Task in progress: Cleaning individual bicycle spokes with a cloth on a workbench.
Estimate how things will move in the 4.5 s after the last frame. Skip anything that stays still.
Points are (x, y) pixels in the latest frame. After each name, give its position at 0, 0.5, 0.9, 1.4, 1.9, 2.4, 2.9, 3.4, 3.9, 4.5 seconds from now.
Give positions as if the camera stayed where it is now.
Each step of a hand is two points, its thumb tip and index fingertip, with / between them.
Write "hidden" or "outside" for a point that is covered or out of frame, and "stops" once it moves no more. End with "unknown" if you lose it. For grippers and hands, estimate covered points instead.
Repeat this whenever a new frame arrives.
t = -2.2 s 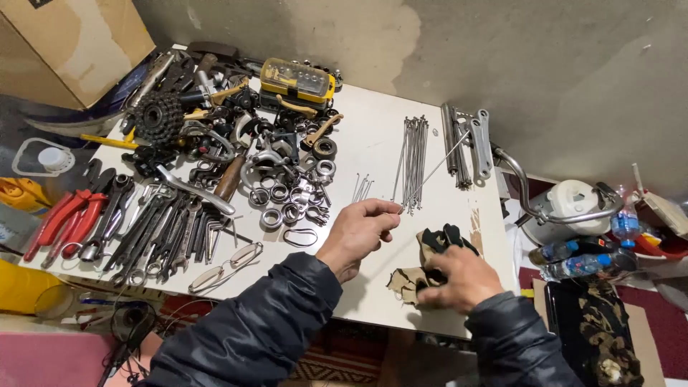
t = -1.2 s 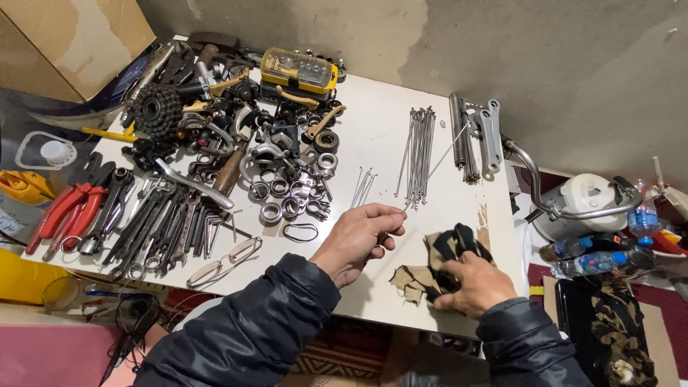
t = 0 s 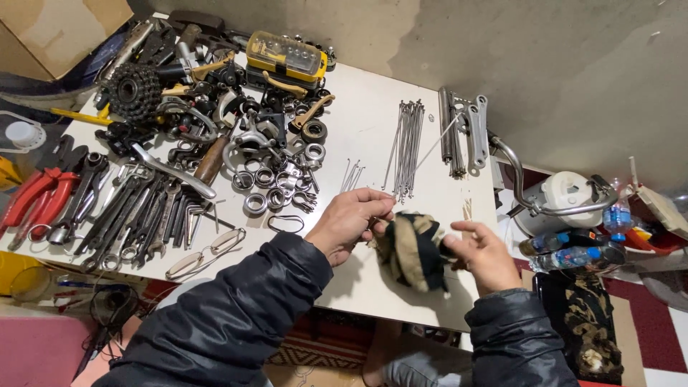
thin silver bicycle spoke: (419, 164) (422, 168) (433, 196) (439, 221) (422, 213) (427, 235) (404, 243) (410, 236) (409, 252) (408, 243)
black and tan striped cloth: (414, 250) (416, 235) (410, 218) (464, 202) (416, 226) (457, 219) (429, 225) (440, 225) (455, 218) (432, 225)
left hand: (392, 202)/(394, 202) (389, 210)/(391, 210) (395, 226)/(397, 224) (389, 248)/(395, 245) (389, 239)/(394, 233) (387, 267)/(388, 260) (387, 259)/(390, 263) (391, 265)/(382, 260) (389, 278)/(386, 276) (391, 266)/(387, 262)
right hand: (443, 240)/(454, 225) (416, 233)/(420, 223) (404, 221)/(403, 208) (492, 176)/(466, 167) (424, 206)/(419, 200) (475, 183)/(461, 184) (441, 204)/(436, 200) (454, 186)/(442, 188) (474, 180)/(459, 184) (454, 198)/(441, 200)

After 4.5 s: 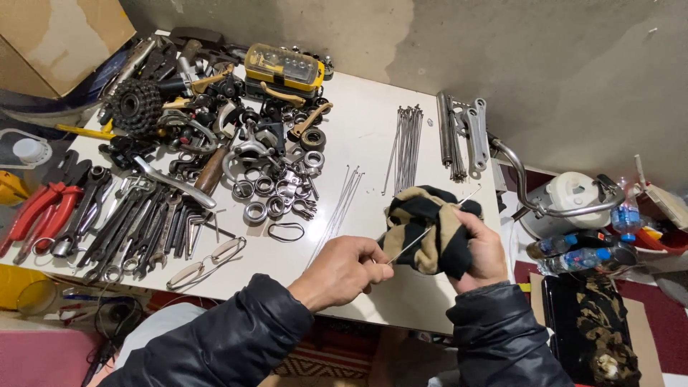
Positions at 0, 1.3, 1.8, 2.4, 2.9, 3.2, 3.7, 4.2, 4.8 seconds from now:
thin silver bicycle spoke: (406, 248) (410, 233) (425, 183) (430, 204) (443, 222) (435, 224) (448, 230) (442, 223) (454, 223)
black and tan striped cloth: (428, 229) (397, 247) (389, 268) (387, 233) (443, 212) (425, 222) (455, 211) (425, 225) (443, 222)
left hand: (390, 272)/(386, 269) (387, 237)/(380, 232) (400, 243)/(394, 239) (398, 234)/(394, 259) (394, 254)/(396, 256) (393, 257)/(395, 251) (396, 262)/(399, 259) (397, 254)/(401, 254) (393, 263)/(403, 262)
right hand: (451, 201)/(438, 204) (433, 233)/(399, 258) (402, 242)/(401, 234) (411, 219)/(404, 221) (474, 186)/(465, 181) (454, 198)/(444, 191) (491, 199)/(487, 202) (461, 200)/(458, 200) (473, 198)/(466, 193)

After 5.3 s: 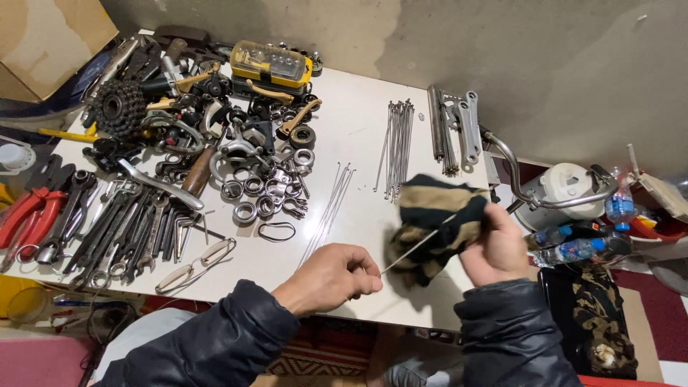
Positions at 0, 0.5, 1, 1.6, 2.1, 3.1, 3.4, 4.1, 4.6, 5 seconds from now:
thin silver bicycle spoke: (428, 238) (429, 206) (433, 240) (428, 232) (430, 238) (437, 226) (431, 206) (425, 232) (417, 205) (430, 220)
black and tan striped cloth: (435, 224) (393, 236) (452, 215) (438, 213) (434, 219) (436, 221) (394, 251) (429, 238) (439, 232) (410, 227)
left hand: (377, 284)/(375, 280) (379, 252)/(386, 252) (381, 289)/(380, 281) (383, 269)/(389, 264) (389, 289)/(390, 295) (386, 269)/(387, 266) (382, 252)/(383, 246) (378, 271)/(376, 269) (380, 262)/(384, 262) (392, 264)/(394, 264)
right hand: (468, 198)/(459, 190) (420, 216)/(411, 218) (479, 191)/(471, 187) (470, 188)/(462, 183) (471, 199)/(451, 184) (461, 198)/(451, 190) (413, 221)/(408, 224) (453, 214)/(446, 203) (464, 194)/(446, 189) (437, 202)/(420, 206)

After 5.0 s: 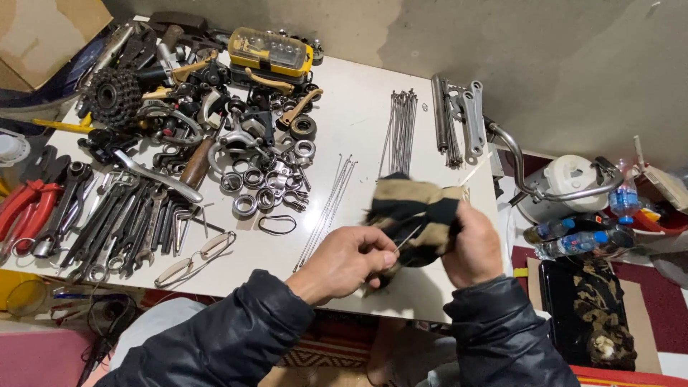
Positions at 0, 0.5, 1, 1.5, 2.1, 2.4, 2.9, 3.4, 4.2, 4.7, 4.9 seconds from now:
thin silver bicycle spoke: (434, 213) (431, 228) (411, 214) (384, 196) (426, 196) (425, 193) (430, 187) (441, 197) (432, 204) (443, 231) (437, 217)
black and tan striped cloth: (414, 220) (432, 214) (439, 223) (440, 240) (413, 249) (413, 249) (403, 243) (395, 241) (394, 238) (433, 227) (412, 234)
left hand: (395, 258)/(397, 258) (381, 271)/(381, 270) (367, 267)/(369, 269) (344, 240)/(344, 242) (383, 250)/(384, 246) (380, 247)/(383, 244) (384, 244)/(389, 235) (384, 250)/(392, 242) (384, 252)/(391, 249) (383, 270)/(388, 266) (384, 261)/(387, 254)
right hand: (441, 195)/(423, 199) (460, 192)/(446, 185) (463, 193)/(457, 187) (478, 219)/(480, 203) (432, 243)/(438, 206) (440, 266)/(439, 261) (426, 228)/(411, 212) (396, 245)/(392, 222) (409, 220)/(407, 226) (488, 200)/(489, 206) (439, 219)/(444, 224)

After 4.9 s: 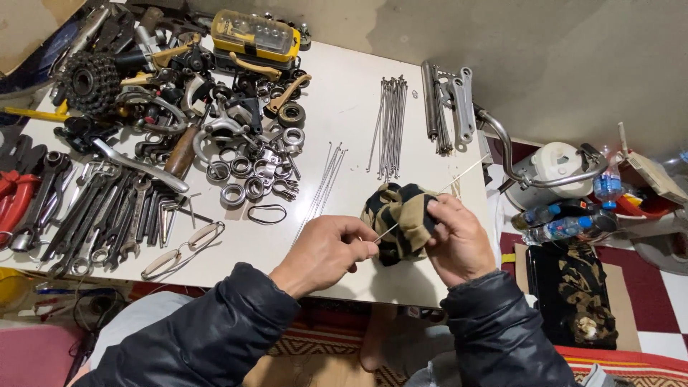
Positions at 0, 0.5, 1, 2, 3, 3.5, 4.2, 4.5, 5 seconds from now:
thin silver bicycle spoke: (427, 203) (437, 227) (434, 221) (439, 231) (435, 229) (432, 218) (432, 226) (412, 206) (433, 228)
black and tan striped cloth: (402, 220) (429, 215) (426, 213) (431, 215) (432, 215) (419, 218) (423, 217) (395, 224) (428, 215)
left hand: (374, 247)/(377, 241) (382, 272)/(385, 272) (381, 266)/(383, 267) (388, 281)/(389, 285) (385, 279)/(377, 271) (380, 258)/(388, 262) (383, 276)/(388, 280) (376, 253)/(371, 248) (382, 272)/(383, 275)
right hand: (429, 205)/(434, 210) (492, 181)/(481, 179) (478, 179)/(473, 177) (490, 179)/(481, 179) (494, 182)/(480, 177) (461, 187)/(453, 185) (474, 180)/(464, 181) (416, 210)/(421, 218) (488, 180)/(479, 181)

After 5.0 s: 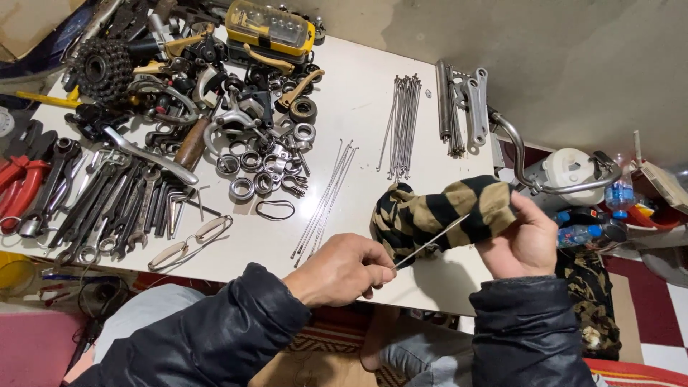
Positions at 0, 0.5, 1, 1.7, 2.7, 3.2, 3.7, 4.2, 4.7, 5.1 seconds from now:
thin silver bicycle spoke: (445, 231) (418, 226) (426, 225) (430, 166) (432, 159) (443, 178) (442, 218) (434, 226) (412, 222) (425, 246)
black and tan striped cloth: (441, 217) (415, 223) (426, 219) (409, 230) (408, 226) (410, 214) (440, 214) (430, 213) (413, 223) (438, 214)
left hand: (391, 274)/(392, 276) (387, 262)/(383, 257) (392, 261)/(387, 257) (403, 236)/(398, 231) (395, 227)/(391, 219) (403, 236)/(407, 233) (393, 275)/(395, 273) (396, 274)/(397, 275) (389, 256)/(389, 252) (395, 278)/(400, 282)
right hand: (505, 185)/(496, 185) (447, 196)/(447, 197) (466, 190)/(463, 186) (427, 230)/(421, 201) (419, 223)/(419, 213) (434, 204)/(427, 196) (488, 177)/(488, 171) (476, 174)/(475, 172) (433, 195)/(437, 193) (487, 182)/(491, 180)

